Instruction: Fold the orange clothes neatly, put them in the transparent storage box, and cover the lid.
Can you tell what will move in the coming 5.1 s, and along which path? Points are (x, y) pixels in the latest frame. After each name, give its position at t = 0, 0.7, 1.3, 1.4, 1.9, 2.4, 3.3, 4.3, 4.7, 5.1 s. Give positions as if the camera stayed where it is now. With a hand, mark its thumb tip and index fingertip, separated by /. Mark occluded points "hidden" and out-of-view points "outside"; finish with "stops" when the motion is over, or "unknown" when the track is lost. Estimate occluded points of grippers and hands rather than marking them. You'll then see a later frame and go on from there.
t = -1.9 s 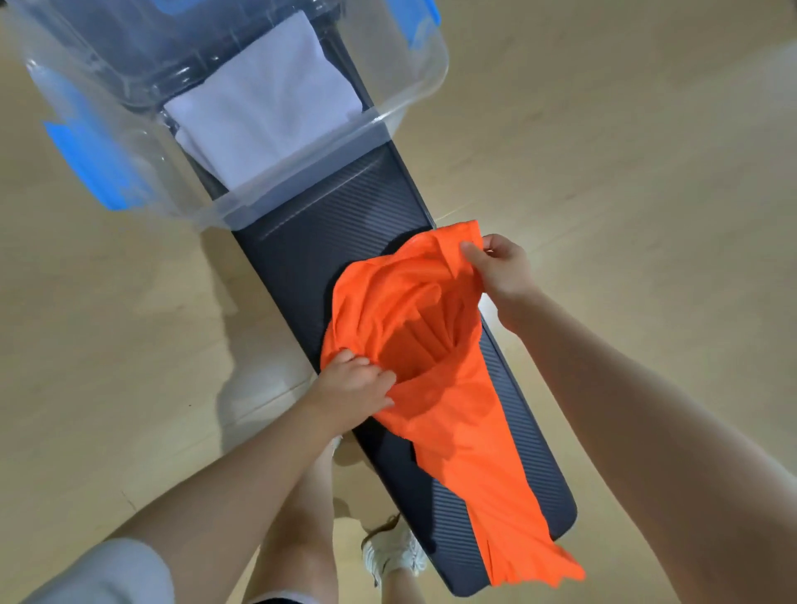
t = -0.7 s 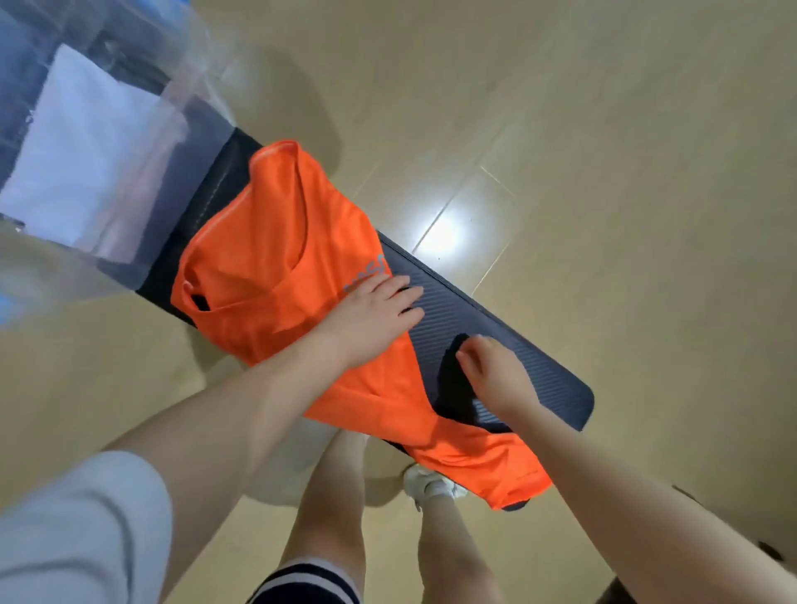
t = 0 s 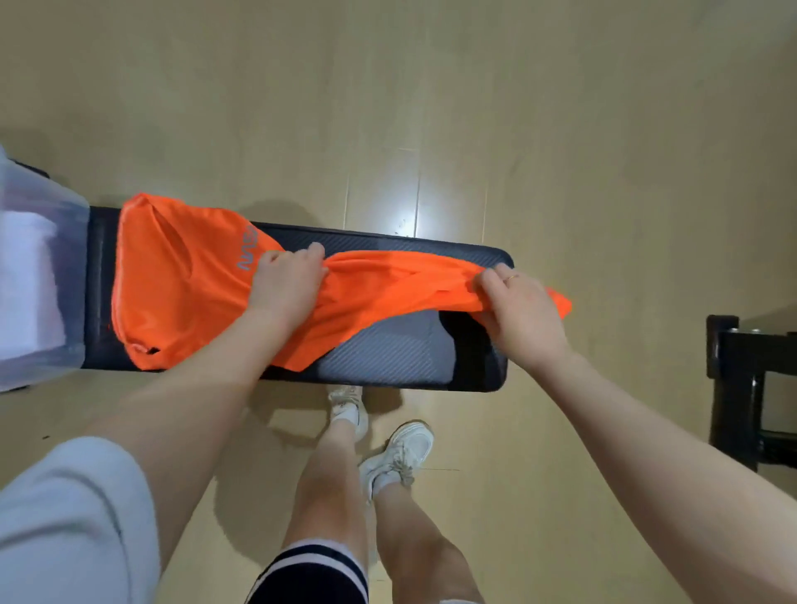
orange sleeveless shirt: (336, 296) (322, 302) (335, 269) (345, 276) (329, 281) (335, 350) (338, 341) (346, 287) (346, 277) (326, 288)
left hand: (323, 261)/(313, 256) (329, 248)/(330, 247) (340, 221)/(338, 199) (346, 271)/(341, 256) (291, 362)/(294, 350) (218, 436)/(233, 418) (311, 308)/(338, 277) (244, 185)/(243, 165) (234, 324)/(236, 316) (196, 344)/(194, 359)
right hand: (487, 304)/(483, 294) (448, 270)/(448, 276) (456, 221)/(464, 213) (435, 275)/(446, 276) (458, 367)/(457, 352) (508, 440)/(489, 427) (461, 327)/(451, 295) (510, 231)/(502, 213) (313, 318)/(302, 311) (251, 325)/(219, 302)

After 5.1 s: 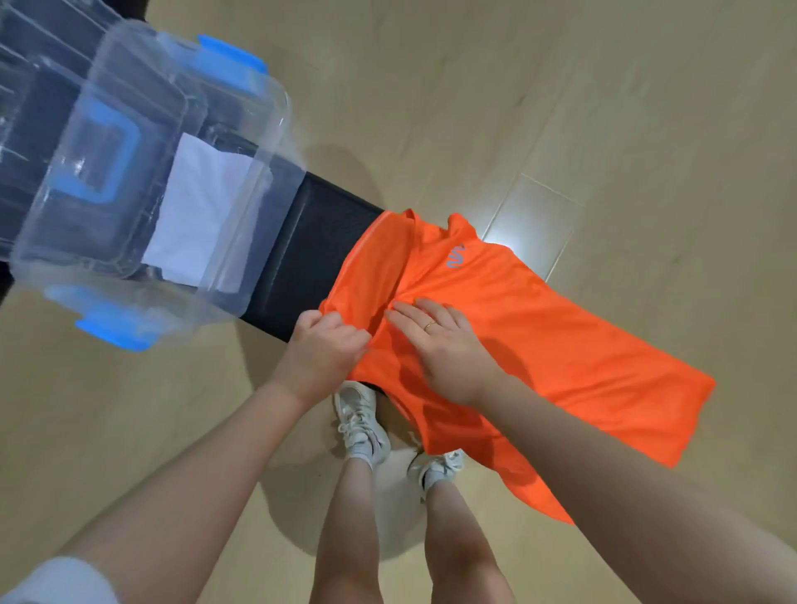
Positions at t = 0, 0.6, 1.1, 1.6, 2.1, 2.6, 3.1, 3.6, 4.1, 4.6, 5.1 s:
orange sleeveless shirt: (508, 349) (456, 379) (423, 358) (438, 343) (463, 357) (483, 348) (484, 342) (517, 341) (476, 324) (497, 348) (492, 342)
left hand: (357, 347)/(347, 359) (259, 369)/(273, 363) (295, 343)/(279, 358) (307, 342)/(318, 307) (495, 258)/(511, 254) (503, 246)/(490, 245) (492, 228)/(480, 224) (488, 187)/(478, 187) (569, 331)/(561, 314) (555, 275)/(541, 279) (553, 393)/(556, 371)
right hand: (420, 354)/(392, 314) (393, 319)/(406, 310) (395, 223)/(397, 234) (437, 226)/(432, 238) (621, 335)/(623, 343) (605, 394)/(619, 403) (612, 396)/(620, 413) (720, 316)/(706, 322) (691, 371)/(666, 396) (727, 398)/(704, 396) (678, 463)/(657, 468)

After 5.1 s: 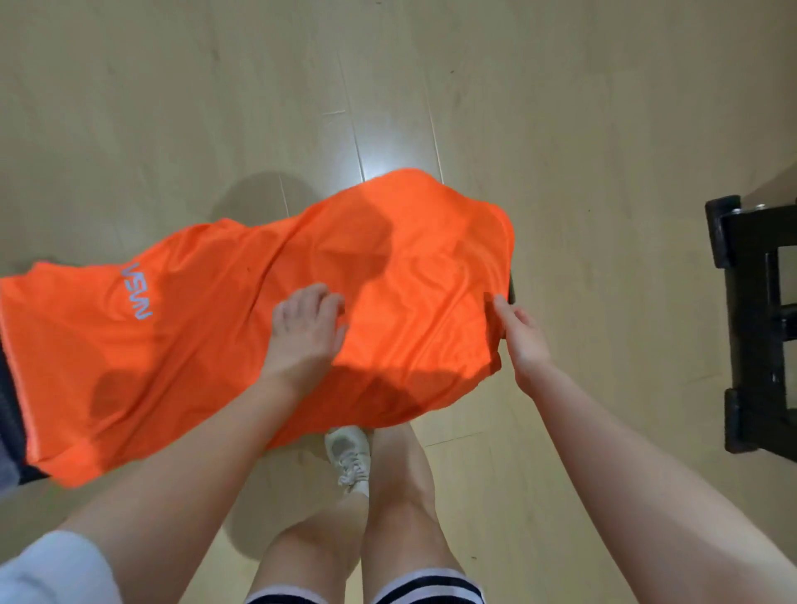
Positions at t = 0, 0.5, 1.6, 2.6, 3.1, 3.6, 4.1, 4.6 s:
orange sleeveless shirt: (255, 326) (263, 340) (274, 339) (241, 362) (173, 338) (215, 367) (207, 363) (241, 366)
left hand: (345, 325)/(339, 304) (348, 416)/(340, 414) (264, 393)/(240, 360) (66, 461)/(90, 471) (32, 490)/(29, 487) (122, 463)/(105, 445) (212, 448)/(192, 449) (254, 463)/(246, 457)
right hand: (492, 297)/(487, 311) (480, 366)/(492, 373) (517, 371)/(517, 384) (67, 285)/(79, 284) outside (116, 315)/(119, 289) (254, 411)/(258, 358) (396, 450)/(389, 454)

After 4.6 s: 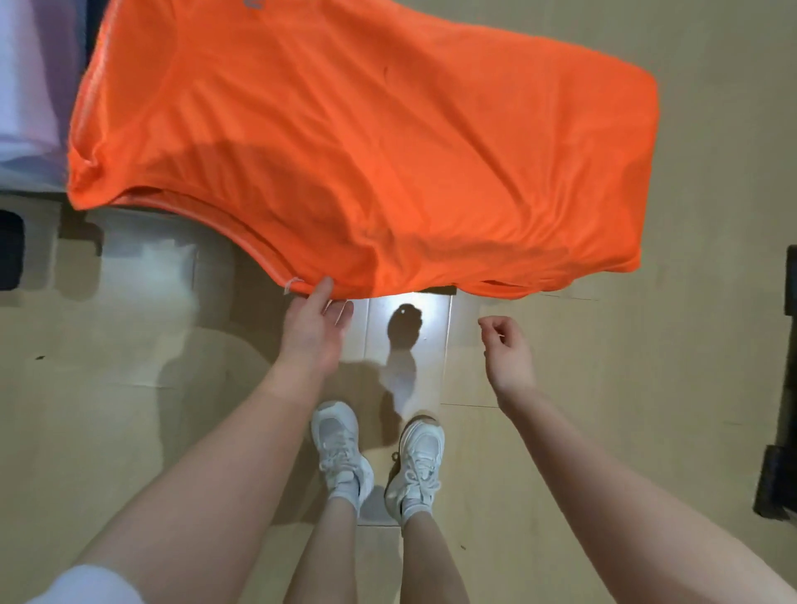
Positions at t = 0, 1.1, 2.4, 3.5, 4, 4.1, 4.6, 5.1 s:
orange sleeveless shirt: (367, 149) (379, 158) (403, 132) (392, 107) (384, 111) (392, 107) (387, 114) (382, 108)
left hand: (332, 279)/(326, 268) (329, 294)/(308, 287) (285, 257)/(284, 269) (496, 212)/(479, 196) (425, 259)/(431, 170) (404, 243)/(393, 166) (254, 193)/(270, 199) (259, 174)/(251, 178)
right hand: (484, 327)/(476, 327) (508, 293)/(499, 304) (655, 301)/(694, 302) (636, 199)/(648, 191) (639, 181)/(655, 161) (560, 182)/(572, 151) (431, 237)/(417, 171) (455, 239)/(462, 177)

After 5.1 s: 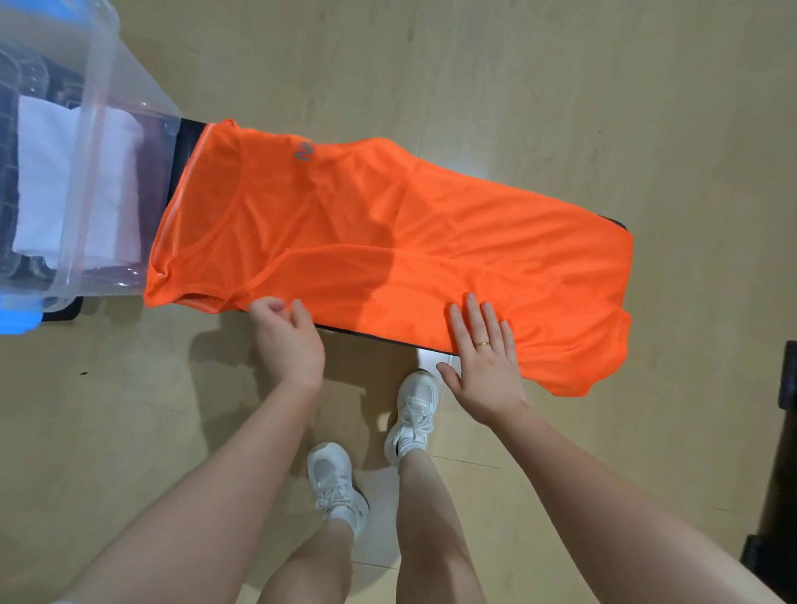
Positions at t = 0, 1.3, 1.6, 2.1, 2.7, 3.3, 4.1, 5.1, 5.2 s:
orange sleeveless shirt: (392, 252) (408, 246) (404, 247) (389, 244) (378, 229) (391, 226) (396, 242) (416, 242) (409, 252)
left hand: (289, 302)/(282, 302) (459, 317)/(437, 255) (447, 308)/(438, 251) (366, 148)/(358, 127) (382, 161)/(370, 159) (336, 165)/(354, 166) (341, 118)/(348, 136) (478, 261)/(478, 262) (455, 291)/(463, 289)
right hand: (442, 357)/(454, 305) (487, 328)/(494, 289) (543, 318)/(554, 309) (440, 160)/(447, 151) (408, 163)/(418, 177) (485, 204)/(480, 213) (516, 223)/(513, 217) (650, 281)/(640, 285) (644, 322)/(636, 319)

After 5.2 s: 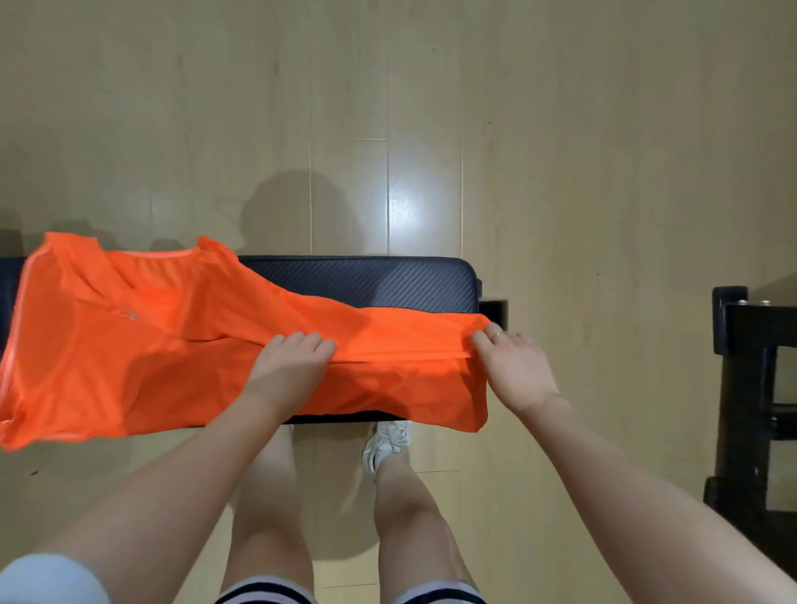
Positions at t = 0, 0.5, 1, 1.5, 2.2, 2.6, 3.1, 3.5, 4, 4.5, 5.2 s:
orange sleeveless shirt: (243, 349) (251, 360) (236, 354) (191, 344) (166, 342) (198, 339) (202, 332) (169, 341) (203, 359) (225, 341) (239, 342)
left hand: (310, 366)/(313, 365) (321, 381)/(319, 362) (110, 290)/(98, 302) (36, 250)/(57, 257) (52, 231)/(68, 234) (56, 263)/(37, 261) (91, 271)/(134, 260) (13, 318)/(5, 317) (88, 323)/(103, 295) (136, 301)/(125, 291) (275, 380)/(276, 303)
right hand: (494, 358)/(488, 355) (471, 387)/(465, 372) (231, 282)/(226, 256) (197, 260)/(201, 251) (153, 284)/(158, 266) (207, 258)/(229, 229) (213, 255)/(199, 244) (189, 293)/(189, 283) (220, 321)/(230, 319) (272, 307)/(283, 296) (385, 332)/(413, 294)

